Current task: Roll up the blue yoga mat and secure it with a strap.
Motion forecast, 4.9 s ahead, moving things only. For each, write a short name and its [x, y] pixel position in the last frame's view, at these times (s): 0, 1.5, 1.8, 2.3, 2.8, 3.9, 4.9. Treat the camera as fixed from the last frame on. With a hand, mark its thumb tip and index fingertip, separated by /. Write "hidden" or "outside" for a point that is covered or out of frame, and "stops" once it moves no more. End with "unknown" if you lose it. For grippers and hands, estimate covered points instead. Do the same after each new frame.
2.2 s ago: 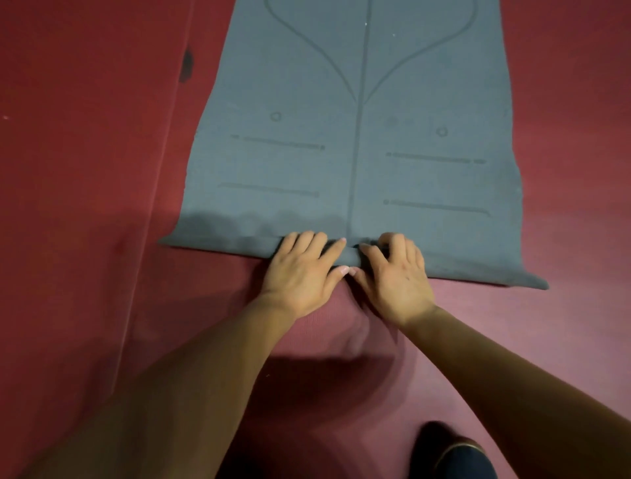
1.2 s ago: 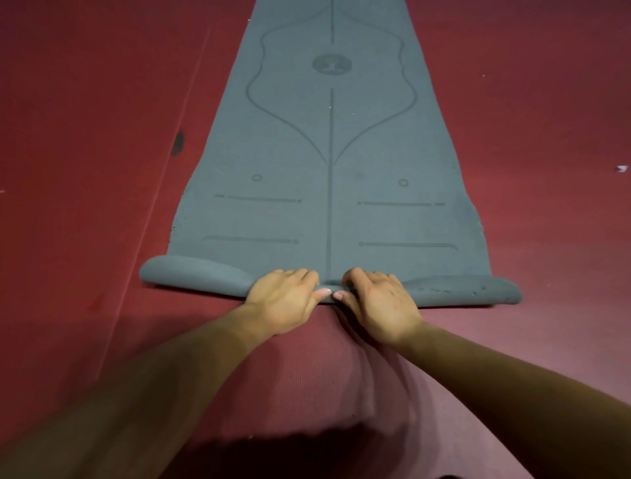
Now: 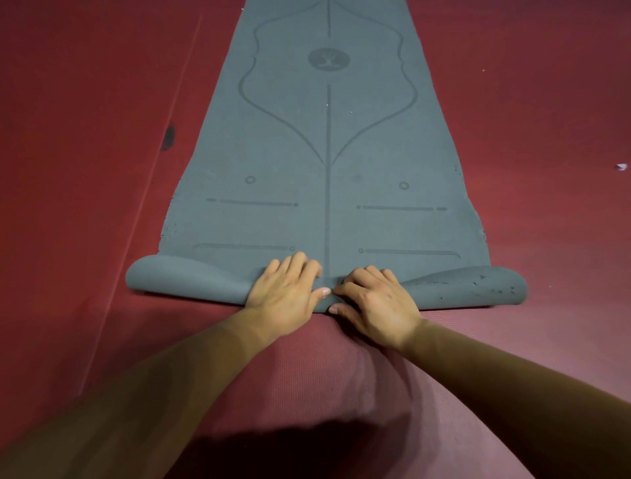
left hand: [325, 285]/[309, 280] [322, 266]/[316, 269] [322, 277]/[316, 259] [324, 272]/[315, 271] [331, 267]/[323, 261] [334, 266]/[326, 253] [333, 250]/[324, 241]
right hand: [331, 303]/[340, 293] [335, 281]/[340, 268] [335, 268]/[339, 266] [340, 266]/[343, 272] [344, 279]/[345, 269] [342, 264]/[345, 254] [345, 249]/[353, 243]

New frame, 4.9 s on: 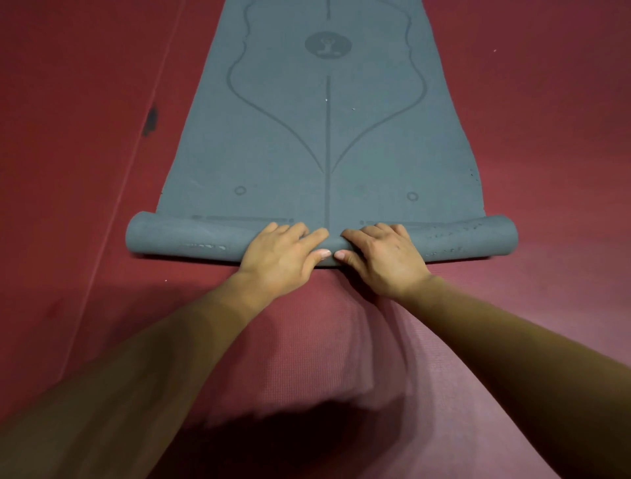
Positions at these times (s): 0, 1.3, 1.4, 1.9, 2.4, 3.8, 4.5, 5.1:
left hand: [325, 251]/[316, 239] [327, 281]/[319, 259] [327, 277]/[320, 259] [326, 284]/[311, 255] [330, 271]/[326, 254] [318, 265]/[311, 255] [320, 276]/[318, 255] [319, 283]/[310, 254]
right hand: [338, 249]/[347, 242] [338, 263]/[340, 256] [341, 266]/[341, 255] [335, 276]/[344, 256] [338, 274]/[345, 256] [329, 284]/[341, 252] [329, 282]/[336, 259] [329, 281]/[341, 256]

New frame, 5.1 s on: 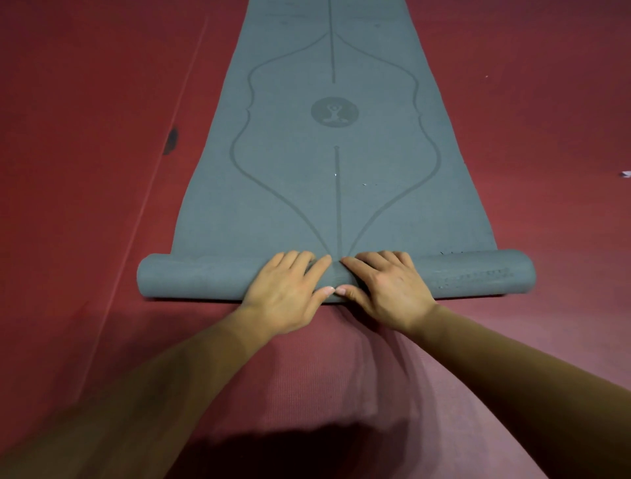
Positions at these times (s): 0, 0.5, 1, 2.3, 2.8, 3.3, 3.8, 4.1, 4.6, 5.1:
left hand: [328, 286]/[319, 260] [328, 268]/[317, 251] [329, 262]/[321, 243] [323, 262]/[317, 256] [323, 276]/[314, 253] [326, 269]/[322, 240] [336, 260]/[334, 225] [335, 269]/[332, 237] [329, 280]/[326, 247] [322, 271]/[322, 249]
right hand: [338, 284]/[349, 262] [343, 280]/[353, 250] [339, 278]/[353, 239] [337, 294]/[348, 263] [340, 283]/[354, 249] [339, 264]/[351, 237] [340, 269]/[355, 238] [340, 275]/[354, 247] [336, 293]/[349, 257] [336, 286]/[352, 245]

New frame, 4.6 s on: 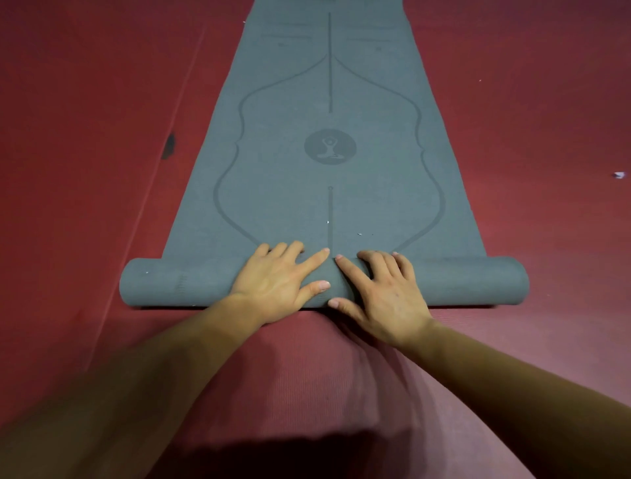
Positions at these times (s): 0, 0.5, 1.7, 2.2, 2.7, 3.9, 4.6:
blue yoga mat: [327, 171] [327, 166] [330, 169] [330, 166] [329, 163] [329, 156] [330, 153]
left hand: [324, 282]/[322, 249] [318, 273]/[318, 251] [318, 275]/[310, 251] [321, 263]/[322, 238] [317, 264]/[313, 245] [319, 242]/[311, 225] [321, 231]/[316, 216]
right hand: [332, 294]/[345, 259] [332, 287]/[347, 247] [328, 295]/[340, 260] [331, 284]/[342, 248] [330, 274]/[341, 239] [332, 256]/[348, 224] [336, 239]/[351, 215]

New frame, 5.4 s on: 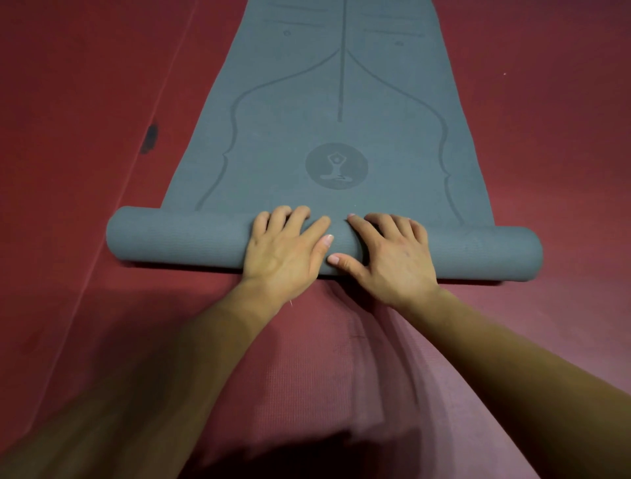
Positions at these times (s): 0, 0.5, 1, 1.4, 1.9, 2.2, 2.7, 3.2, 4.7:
blue yoga mat: [334, 156] [335, 160] [346, 135] [364, 112] [360, 105] [356, 99] [354, 85] [352, 77] [352, 68]
left hand: [323, 235]/[317, 221] [319, 234]/[311, 215] [318, 214]/[312, 204] [330, 211]/[312, 195] [329, 186]/[319, 180] [335, 186]/[326, 174] [339, 160]/[328, 160] [341, 155]/[332, 156] [350, 136]/[344, 137]
right hand: [334, 252]/[356, 217] [338, 240]/[352, 210] [338, 237]/[352, 205] [342, 204]/[350, 196] [354, 208]/[366, 189] [354, 190]/[364, 181] [353, 172]/[362, 165] [357, 169]/[370, 159] [359, 146]/[370, 139]

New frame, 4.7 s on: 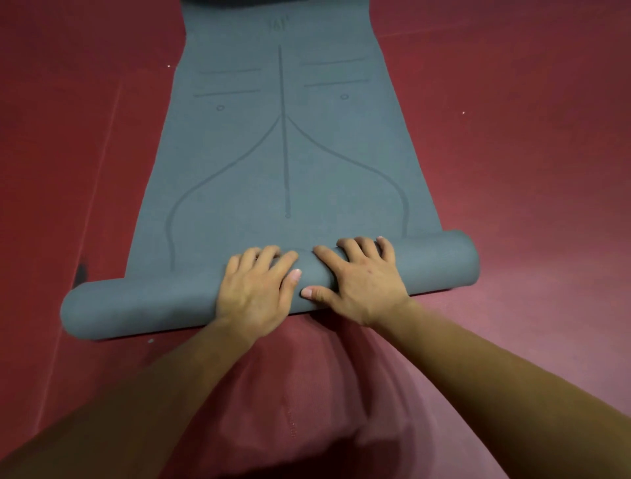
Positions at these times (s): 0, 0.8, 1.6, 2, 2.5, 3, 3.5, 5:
blue yoga mat: [281, 188] [264, 164] [269, 144] [269, 141] [269, 134] [269, 127] [268, 115] [288, 87]
left hand: [293, 269]/[289, 259] [293, 242]/[288, 237] [298, 228]/[289, 222] [299, 217]/[294, 210] [296, 203]/[291, 197] [294, 187]/[290, 186] [282, 177]/[283, 185] [283, 145]/[276, 143]
right hand: [303, 288]/[320, 253] [300, 254]/[320, 228] [316, 227]/[327, 214] [312, 212]/[325, 207] [310, 206]/[323, 200] [309, 196]/[323, 188] [300, 193]/[316, 176] [294, 142]/[307, 142]

